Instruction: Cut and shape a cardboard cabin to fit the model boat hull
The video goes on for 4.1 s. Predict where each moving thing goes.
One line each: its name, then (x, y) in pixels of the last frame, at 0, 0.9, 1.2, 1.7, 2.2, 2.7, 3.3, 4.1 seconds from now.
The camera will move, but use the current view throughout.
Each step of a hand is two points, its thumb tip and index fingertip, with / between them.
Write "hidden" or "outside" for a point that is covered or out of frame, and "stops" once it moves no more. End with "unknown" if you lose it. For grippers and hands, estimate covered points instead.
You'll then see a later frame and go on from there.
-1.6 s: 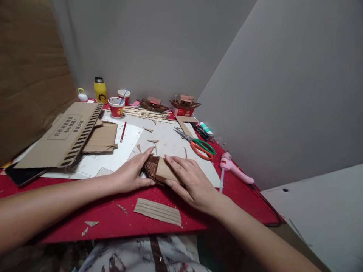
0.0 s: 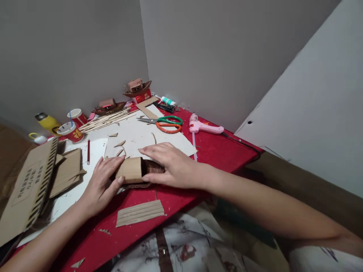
curved cardboard cabin piece: (130, 169) (131, 169) (131, 168) (131, 170) (130, 171) (131, 171) (138, 177) (143, 176)
brown model boat hull: (143, 176) (141, 178) (139, 178) (139, 180) (132, 183) (135, 183) (138, 191) (142, 188)
left hand: (122, 177)/(125, 159) (123, 176)/(128, 160) (122, 175)/(127, 158) (124, 177)/(127, 158) (106, 169)/(109, 154) (123, 173)/(125, 161) (119, 178)/(127, 171) (125, 178)/(131, 174)
right hand: (144, 178)/(137, 152) (138, 183)/(134, 158) (137, 182)/(135, 155) (138, 182)/(134, 159) (139, 182)/(134, 160) (139, 182)/(134, 161) (145, 183)/(137, 165) (150, 184)/(144, 164)

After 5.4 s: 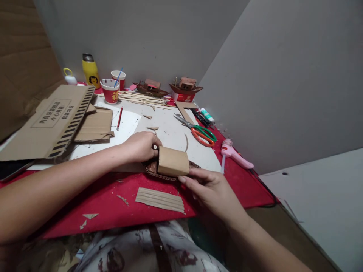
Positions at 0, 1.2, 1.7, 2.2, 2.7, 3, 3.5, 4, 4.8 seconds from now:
curved cardboard cabin piece: (173, 162) (207, 143) (181, 146) (166, 154) (162, 151) (167, 158) (160, 162) (159, 166) (152, 159)
brown model boat hull: (168, 175) (184, 165) stops
green and orange scissors: (197, 131) (197, 131) (194, 127) (190, 128) (218, 137) (207, 151) (205, 155) (206, 159) (199, 156)
left hand: (155, 153)/(163, 155) (174, 142)/(192, 114) (185, 106)/(188, 108) (182, 118)/(179, 127) (181, 111)/(177, 118) (186, 117)/(186, 122) (180, 123)/(185, 128) (188, 126)/(176, 130) (179, 132)/(167, 133)
right hand: (179, 178)/(175, 176) (208, 165)/(202, 164) (202, 130)/(201, 129) (195, 131)/(196, 128) (213, 137)/(211, 137) (206, 158)/(213, 153) (204, 164)/(219, 160) (207, 164)/(221, 164) (200, 164)/(212, 164)

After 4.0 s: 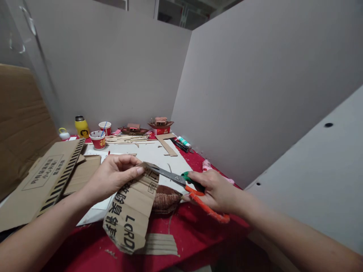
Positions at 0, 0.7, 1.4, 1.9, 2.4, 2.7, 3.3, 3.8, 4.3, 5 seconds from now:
curved cardboard cabin piece: (132, 208) (130, 201) (138, 160) (139, 165) (100, 161) (105, 166) (107, 159) (109, 155) (119, 151) (154, 189)
green and orange scissors: (190, 187) (184, 186) (186, 171) (183, 162) (168, 182) (158, 196) (152, 190) (152, 182) (162, 161) (171, 163)
left hand: (149, 170)/(144, 174) (147, 174)/(141, 175) (125, 147)/(117, 146) (146, 168)/(143, 167) (124, 154)/(129, 160) (125, 158)/(132, 170) (125, 155)/(129, 161) (125, 152)/(126, 153) (133, 154)/(134, 159) (137, 176)/(145, 171)
right hand: (182, 195)/(195, 192) (177, 196)/(190, 193) (180, 171)/(181, 181) (161, 173)/(164, 169) unknown

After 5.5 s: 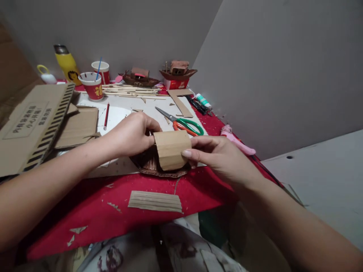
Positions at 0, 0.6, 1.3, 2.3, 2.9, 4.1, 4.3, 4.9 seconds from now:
curved cardboard cabin piece: (173, 150) (168, 156) (174, 162) hidden (174, 170) (167, 168) (166, 168) (162, 161)
brown model boat hull: (159, 166) (158, 171) (159, 177) hidden (161, 160) (159, 188) (158, 187) (153, 176)
left hand: (153, 139)/(162, 139) (148, 144)/(159, 145) (157, 150)/(160, 154) unknown
right hand: (180, 156)/(186, 156) (175, 163)/(180, 164) (181, 171)/(183, 170) unknown

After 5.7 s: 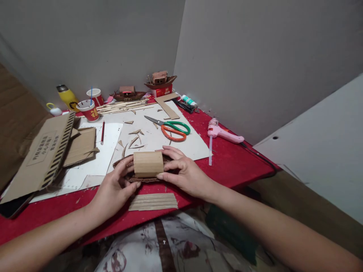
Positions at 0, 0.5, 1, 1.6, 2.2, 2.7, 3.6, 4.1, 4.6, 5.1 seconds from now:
curved cardboard cabin piece: (148, 164) (147, 159) (149, 165) (154, 168) (141, 149) (143, 149) (146, 155) (147, 153) (144, 146) (138, 143)
brown model boat hull: (144, 178) (164, 170) (132, 165) (138, 162) (151, 160) (152, 159) (155, 161) (155, 162) (153, 157) (145, 156)
left hand: (140, 182)/(136, 159) (140, 178)/(138, 160) (138, 179)/(139, 161) (138, 183)/(141, 161) (133, 155)/(130, 137) (138, 158)/(134, 141) (134, 164)/(137, 145) (135, 164)/(136, 141) (135, 155)/(133, 132) (129, 152)/(128, 129)
right hand: (157, 177)/(160, 179) (172, 158)/(163, 145) (157, 152)/(152, 156) (160, 157)/(159, 162) (155, 146)/(147, 145) (156, 145)/(148, 144) (157, 149)/(150, 151) (155, 149)/(150, 151) (153, 147)/(152, 146) (149, 146)/(150, 144)

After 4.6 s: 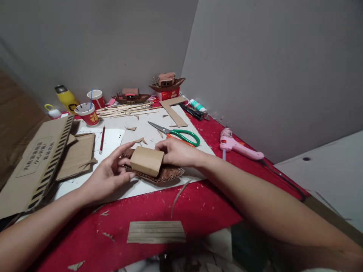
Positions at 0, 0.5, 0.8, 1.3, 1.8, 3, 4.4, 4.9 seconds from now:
curved cardboard cabin piece: (147, 161) (140, 157) (137, 159) (137, 161) (138, 161) (146, 138) (139, 127) (141, 131)
brown model boat hull: (157, 175) (148, 173) (143, 175) (143, 177) (145, 178) (145, 154) (138, 146) (138, 150)
left hand: (137, 174)/(135, 144) (130, 169)/(130, 140) (126, 164)/(125, 140) (127, 165)/(129, 146) (127, 163)/(130, 144) (137, 162)/(117, 135) (135, 138)/(137, 117) (134, 136)/(136, 114)
right hand: (157, 162)/(157, 160) (152, 160)/(154, 158) (150, 163)/(151, 160) (151, 167)/(151, 163) (150, 167)/(151, 163) (152, 146)/(157, 144) (146, 144)/(150, 133) (160, 129)/(154, 115)

